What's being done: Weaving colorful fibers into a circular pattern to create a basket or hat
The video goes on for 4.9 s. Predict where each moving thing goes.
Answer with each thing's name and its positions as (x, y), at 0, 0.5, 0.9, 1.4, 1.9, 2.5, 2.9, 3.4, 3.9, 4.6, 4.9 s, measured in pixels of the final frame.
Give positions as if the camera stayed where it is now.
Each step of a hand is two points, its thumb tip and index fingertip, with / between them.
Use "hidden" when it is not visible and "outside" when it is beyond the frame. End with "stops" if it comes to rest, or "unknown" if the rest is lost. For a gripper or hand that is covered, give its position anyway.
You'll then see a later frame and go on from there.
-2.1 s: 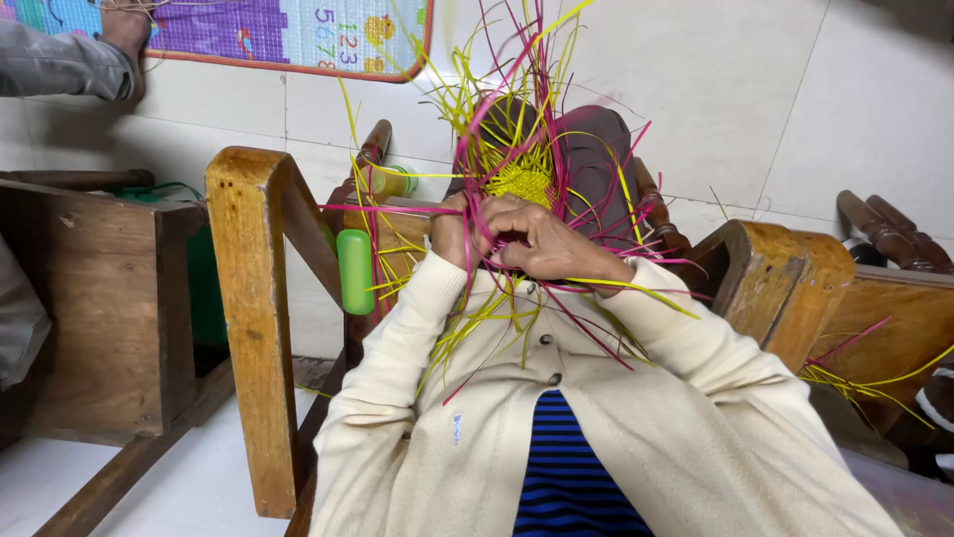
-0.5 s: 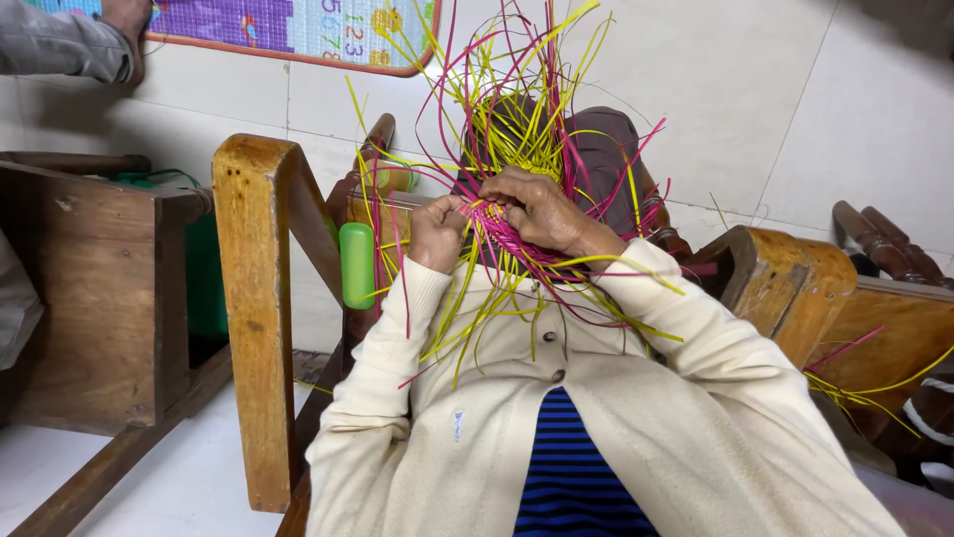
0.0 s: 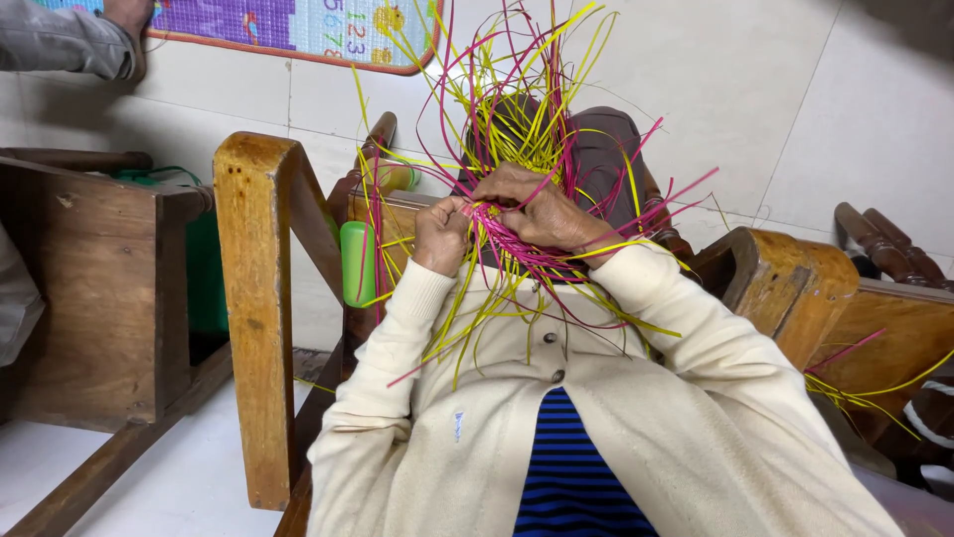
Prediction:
right hand: (493, 214)/(468, 198) (481, 189)/(479, 191) (480, 215)/(470, 190) (498, 155)/(501, 159) (485, 207)/(483, 202) (491, 217)/(489, 219) (503, 237)/(497, 230) (488, 178)/(487, 174) (481, 206)/(475, 202) (484, 188)/(479, 188) (479, 202)/(474, 199)

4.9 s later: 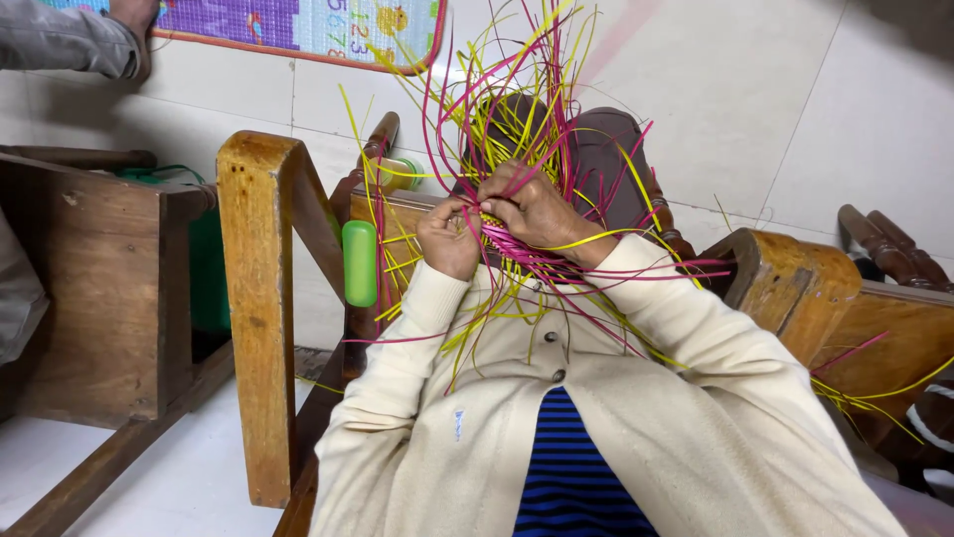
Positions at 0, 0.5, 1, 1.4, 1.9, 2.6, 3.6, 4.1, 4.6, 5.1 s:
left hand: (476, 209)/(477, 205) (476, 205)/(476, 204) (477, 211)/(481, 212) (481, 212)/(484, 210) (478, 214)/(482, 210) (479, 202)/(488, 210) (496, 205)/(498, 206) (477, 178)/(476, 212) (499, 203)/(499, 201) (497, 194)/(496, 194)
right hand: (480, 204)/(474, 201) (490, 227)/(484, 225) (478, 189)/(473, 188) (480, 206)/(480, 199) (492, 195)/(486, 193) (497, 191)/(488, 194) (508, 241)/(501, 247) (509, 263)/(496, 271) (498, 266)/(495, 272) (516, 260)/(514, 257)

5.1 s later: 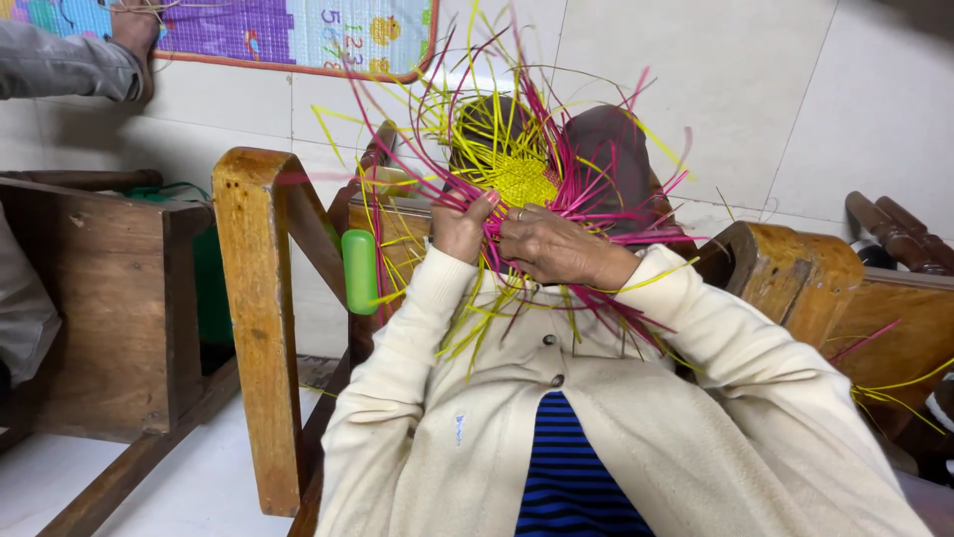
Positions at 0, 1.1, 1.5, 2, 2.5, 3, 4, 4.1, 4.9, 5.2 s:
pink and yellow woven basket with loose fiber ends: (517, 197) (510, 191) (500, 179) (481, 165) (501, 172) (508, 179) (508, 181) (507, 189) stops
left hand: (491, 196)/(489, 196) (481, 202)/(477, 210) (477, 186)/(475, 190) (459, 174)/(458, 176) (480, 176)/(478, 179) (496, 179)/(495, 180) (485, 165)/(481, 154) (487, 178)/(474, 167) (479, 189)/(484, 188) (476, 187)/(482, 191)
right hand: (512, 261)/(509, 259) (535, 268)/(530, 263) (545, 236)/(532, 170) (531, 188)/(523, 176) (545, 213)/(544, 190) (542, 213)/(547, 201) (442, 219)/(444, 222) (413, 267)/(414, 273) (503, 188)/(487, 175) (488, 169)/(485, 169)

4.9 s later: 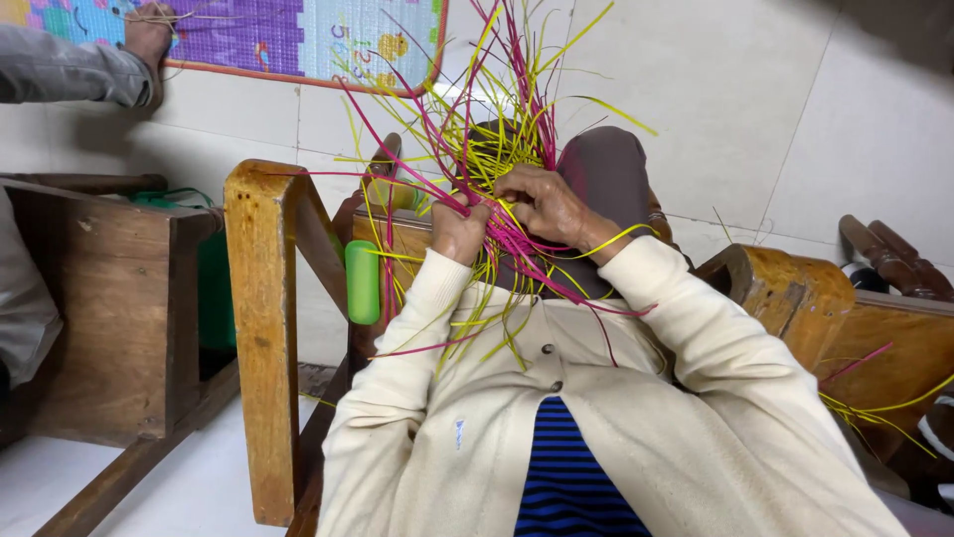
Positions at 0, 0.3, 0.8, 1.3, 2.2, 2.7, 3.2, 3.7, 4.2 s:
left hand: (485, 206)/(489, 205) (483, 204)/(488, 208) (484, 206)/(484, 210) (486, 202)/(489, 204) (488, 203)/(491, 207) (487, 201)/(488, 202) (492, 197)/(495, 202) (489, 192)/(489, 201) (472, 193)/(447, 207)
right hand: (509, 206)/(494, 194) (496, 188)/(493, 188) (492, 185)/(492, 177) (494, 193)/(489, 190) (507, 203)/(509, 206) (504, 179)/(501, 184) (515, 234)/(515, 244) (520, 235)/(528, 243) (514, 246)/(520, 245)

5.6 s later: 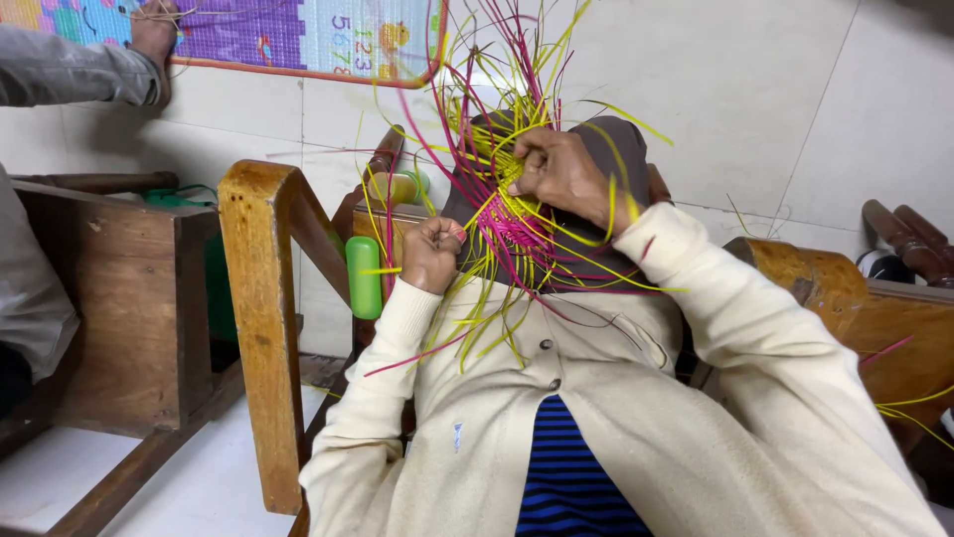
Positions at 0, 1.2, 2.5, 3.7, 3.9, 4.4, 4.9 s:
left hand: (459, 235)/(463, 235) (415, 258)/(418, 252) (482, 196)/(492, 193) (479, 203)/(488, 208) (484, 198)/(493, 202) stops
right hand: (509, 187)/(513, 159) (510, 222)/(491, 189) (512, 209)/(516, 185) (499, 225)/(502, 228) (506, 223)/(510, 226) (513, 216)/(516, 229) (511, 218)/(504, 227)

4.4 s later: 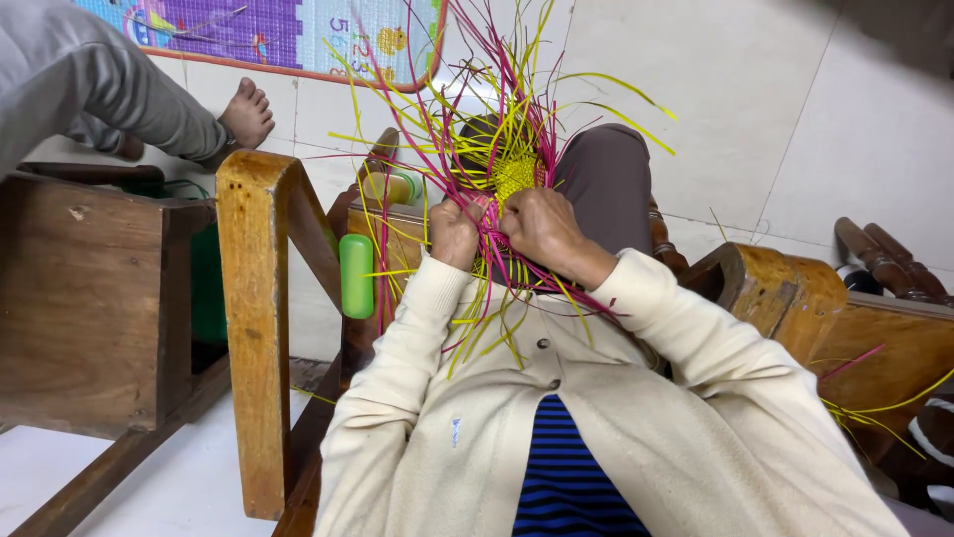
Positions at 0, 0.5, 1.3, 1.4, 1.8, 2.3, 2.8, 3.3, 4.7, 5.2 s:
left hand: (483, 201)/(490, 205) (485, 199)/(490, 206) (484, 211)/(488, 207) (480, 209)/(484, 207) (481, 205)/(483, 198) (474, 207)/(478, 205) (484, 197)/(483, 203) (389, 141)/(386, 148) (481, 204)/(478, 215) (477, 207)/(479, 200)
right hand: (511, 217)/(514, 229) (509, 219)/(502, 228) (460, 222)/(452, 222) (446, 244)/(441, 252) (492, 200)/(490, 196) (490, 196)/(496, 204) (504, 221)/(515, 215) (493, 238)/(512, 222) (481, 185)/(476, 189) (483, 206)/(481, 197)

